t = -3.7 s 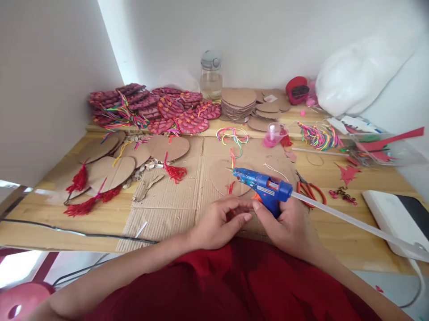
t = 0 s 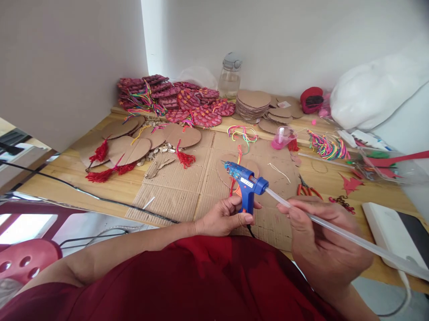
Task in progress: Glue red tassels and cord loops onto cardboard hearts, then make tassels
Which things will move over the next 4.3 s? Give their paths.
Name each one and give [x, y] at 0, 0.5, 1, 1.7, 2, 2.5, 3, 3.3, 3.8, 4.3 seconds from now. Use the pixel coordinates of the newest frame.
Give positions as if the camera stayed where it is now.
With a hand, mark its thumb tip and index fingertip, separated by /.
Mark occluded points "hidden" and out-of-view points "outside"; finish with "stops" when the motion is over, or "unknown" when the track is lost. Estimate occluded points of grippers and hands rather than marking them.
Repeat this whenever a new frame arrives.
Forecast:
blue hot glue gun: [247, 182] [247, 182] [246, 179] [243, 179] [241, 179] [246, 176] [256, 180] [289, 178] [271, 183] [266, 184]
long translucent glue stick: [347, 235] [347, 216] [341, 229] [337, 223] [324, 218] [325, 219] [325, 208] [343, 181] [314, 180] [300, 179]
left hand: [257, 219]/[261, 210] [256, 219]/[261, 211] [258, 215]/[260, 205] [256, 213]/[256, 203] [255, 214]/[255, 201] [256, 212]/[256, 201] [261, 225]/[251, 222] [237, 197]/[237, 198] [233, 196]/[231, 186] [234, 198]/[230, 190]
right hand: [287, 207]/[291, 205] [295, 200]/[293, 198] [287, 202]/[294, 192] [285, 197]/[286, 203] [283, 194]/[287, 205] [281, 197]/[278, 197] [256, 196]/[249, 196] [282, 193]/[284, 194] [264, 193]/[267, 203] [259, 189]/[267, 209]

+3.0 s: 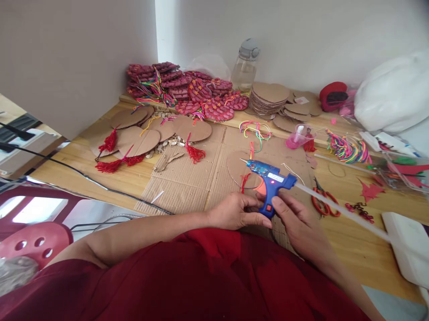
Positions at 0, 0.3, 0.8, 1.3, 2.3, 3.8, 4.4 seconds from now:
blue hot glue gun: [272, 181] [311, 182] [287, 185] [282, 186] [278, 185] [284, 186] [277, 177]
long translucent glue stick: [355, 218] [381, 190] [341, 186] [322, 184] [317, 189] [320, 183] [314, 172]
left hand: [278, 230]/[265, 225] [250, 197]/[248, 198] [245, 195]/[242, 185] [246, 198]/[241, 189] [245, 201]/[244, 189] [246, 201]/[238, 191] [246, 201]/[239, 190]
right hand: [271, 198]/[263, 197] [301, 197]/[302, 198] [280, 196]/[281, 206] [273, 191]/[281, 212] [268, 191]/[276, 198] [274, 196]/[275, 208] [270, 181]/[271, 192]

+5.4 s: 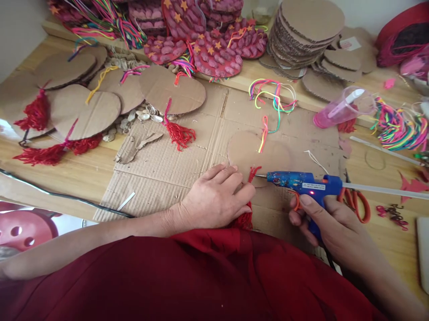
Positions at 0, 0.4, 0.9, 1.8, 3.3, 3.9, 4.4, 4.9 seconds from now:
blue hot glue gun: [310, 186] [306, 178] [303, 181] [300, 181] [302, 171] [301, 172] [304, 176] [305, 176]
long translucent glue stick: [386, 191] [382, 182] [378, 182] [379, 184] [385, 177] [382, 173] [388, 176] [391, 177]
right hand: [298, 196]/[293, 208] [294, 184]/[290, 196] [296, 188]/[288, 201] [294, 191]/[287, 204] [293, 175]/[288, 187] [293, 176]/[288, 189] [296, 183]/[288, 193] [297, 182]/[288, 192]

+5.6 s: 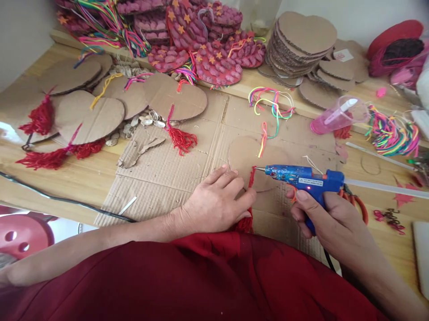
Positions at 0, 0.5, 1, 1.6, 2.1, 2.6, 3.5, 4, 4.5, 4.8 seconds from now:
blue hot glue gun: [308, 182] [303, 181] [301, 183] [298, 185] [310, 185] [303, 174] [301, 177] [305, 176] [304, 176] [300, 177]
long translucent glue stick: [387, 188] [379, 189] [375, 201] [377, 208] [387, 192] [376, 184] [378, 186] [384, 188] [383, 189] [378, 187]
right hand: [294, 192]/[293, 208] [289, 195]/[293, 212] [287, 196]/[288, 209] [283, 199]/[295, 210] [295, 194]/[293, 209] [295, 180]/[293, 194] [291, 182]/[288, 196] [293, 181]/[295, 195] [294, 180]/[296, 195] [290, 183]/[291, 196]

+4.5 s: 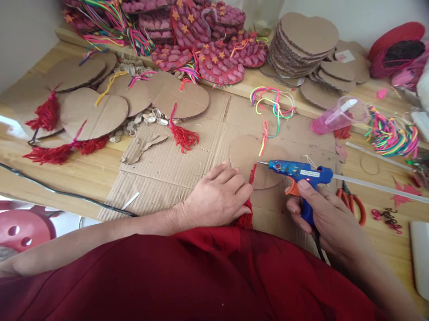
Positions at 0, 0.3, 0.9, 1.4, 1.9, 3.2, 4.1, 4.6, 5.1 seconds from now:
blue hot glue gun: [304, 175] [300, 175] [302, 175] [303, 179] [304, 174] [305, 177] [326, 185] [323, 184] [316, 192]
long translucent glue stick: [381, 187] [376, 185] [376, 182] [376, 187] [377, 183] [398, 191] [420, 208] outside outside
right hand: [294, 179]/[296, 193] [290, 181]/[291, 194] [292, 180]/[294, 193] [291, 184]/[295, 199] [294, 180]/[296, 193] [298, 181]/[297, 194] [316, 188]/[301, 194] [319, 189]/[299, 192] [311, 204]/[297, 204]

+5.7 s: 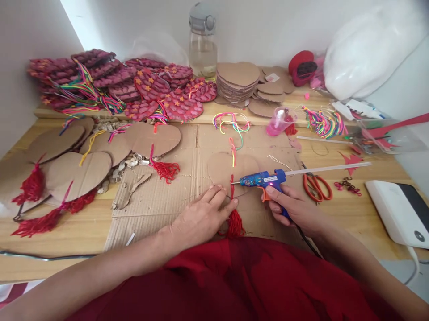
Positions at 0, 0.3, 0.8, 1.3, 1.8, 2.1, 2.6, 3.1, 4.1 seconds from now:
long translucent glue stick: [328, 169] [330, 167] [325, 169] [327, 171] [325, 170] [335, 173] [332, 174] [327, 174] [321, 175]
right hand: [264, 186]/[266, 198] [264, 183]/[264, 196] [263, 185]/[265, 198] [263, 187]/[264, 200] [262, 180]/[262, 194] [269, 189]/[271, 202] [267, 189]/[271, 201] [268, 191]/[275, 204] [266, 193]/[274, 206]

